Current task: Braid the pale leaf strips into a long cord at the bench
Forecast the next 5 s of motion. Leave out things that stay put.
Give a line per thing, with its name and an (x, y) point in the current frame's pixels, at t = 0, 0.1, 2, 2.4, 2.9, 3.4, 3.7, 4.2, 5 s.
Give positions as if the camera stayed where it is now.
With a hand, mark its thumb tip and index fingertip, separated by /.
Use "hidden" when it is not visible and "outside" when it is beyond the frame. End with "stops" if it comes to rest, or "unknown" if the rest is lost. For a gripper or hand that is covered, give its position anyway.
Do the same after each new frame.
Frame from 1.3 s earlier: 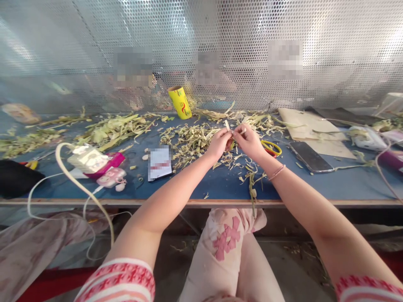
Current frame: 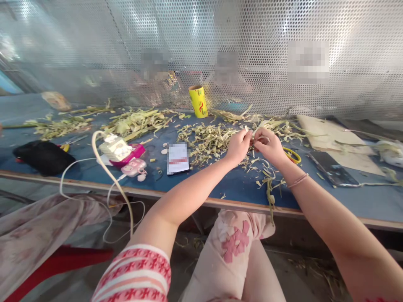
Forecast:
right hand: (255, 145)/(257, 141) (255, 145)/(257, 141) (252, 139)/(255, 137) (256, 136)/(257, 136) (259, 132)/(260, 134) (258, 137)/(260, 138) stops

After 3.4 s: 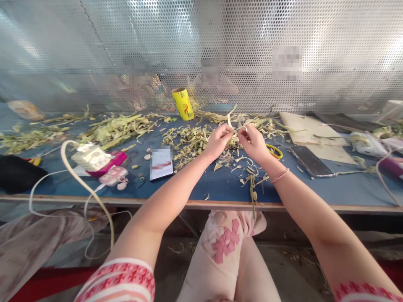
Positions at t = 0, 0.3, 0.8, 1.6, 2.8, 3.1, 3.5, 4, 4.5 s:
left hand: (236, 132)/(231, 135) (236, 132)/(233, 137) (234, 136)/(232, 139) (233, 135)/(230, 135) (231, 140)/(233, 135) (230, 138)/(232, 134) (228, 134)/(232, 134) (228, 136)/(233, 137) (231, 139)/(236, 140)

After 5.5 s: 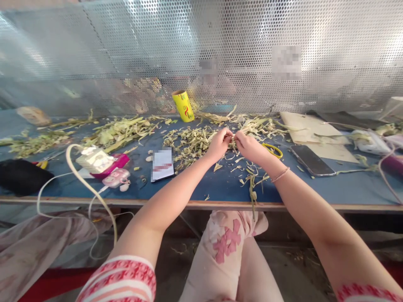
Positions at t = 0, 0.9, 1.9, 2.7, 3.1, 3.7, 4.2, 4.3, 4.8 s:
left hand: (229, 138)/(232, 138) (232, 140)/(230, 132) (229, 141)/(231, 128) (230, 139)/(232, 139) stops
right hand: (237, 140)/(234, 143) (236, 140)/(232, 142) (239, 143)/(236, 144) (237, 141)/(238, 142) (237, 140)/(237, 142) (237, 135)/(238, 131) (238, 139)/(236, 141) stops

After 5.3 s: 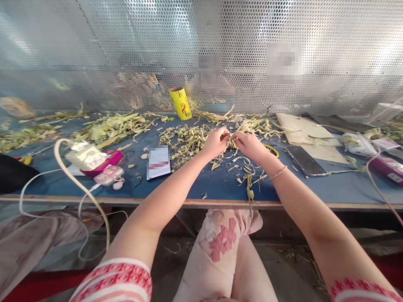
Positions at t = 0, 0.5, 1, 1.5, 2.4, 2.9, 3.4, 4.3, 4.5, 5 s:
left hand: (229, 137)/(229, 137) (229, 136)/(226, 128) (235, 136)/(233, 132) (232, 132)/(234, 134) (232, 130)/(229, 133) (233, 136)/(233, 137) (231, 133)/(230, 136) (234, 137)/(233, 139) (235, 138)/(233, 140) (232, 132)/(229, 134)
right hand: (235, 139)/(232, 142) (235, 134)/(235, 136) (234, 131)/(235, 135) (233, 134)/(233, 135) (231, 141)/(224, 139) (234, 135)/(233, 137) (238, 131)/(238, 128) (233, 135)/(234, 133) stops

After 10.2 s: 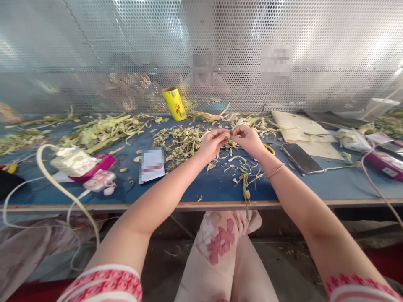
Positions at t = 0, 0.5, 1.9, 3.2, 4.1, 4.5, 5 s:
pale leaf strip braid: (230, 135) (228, 135) (221, 137) (222, 135) (222, 136) (221, 136) (218, 139)
left hand: (228, 134)/(229, 132) (227, 132)/(228, 131) (218, 128)/(217, 133) (216, 124)/(216, 129) (219, 125)/(217, 133) (215, 124)/(214, 134) (213, 123)/(212, 133)
right hand: (230, 137)/(234, 138) (229, 136)/(232, 137) (225, 142)/(216, 135) (224, 142)/(219, 128) (226, 143)/(219, 125) (225, 144)/(216, 126) (222, 146)/(210, 130)

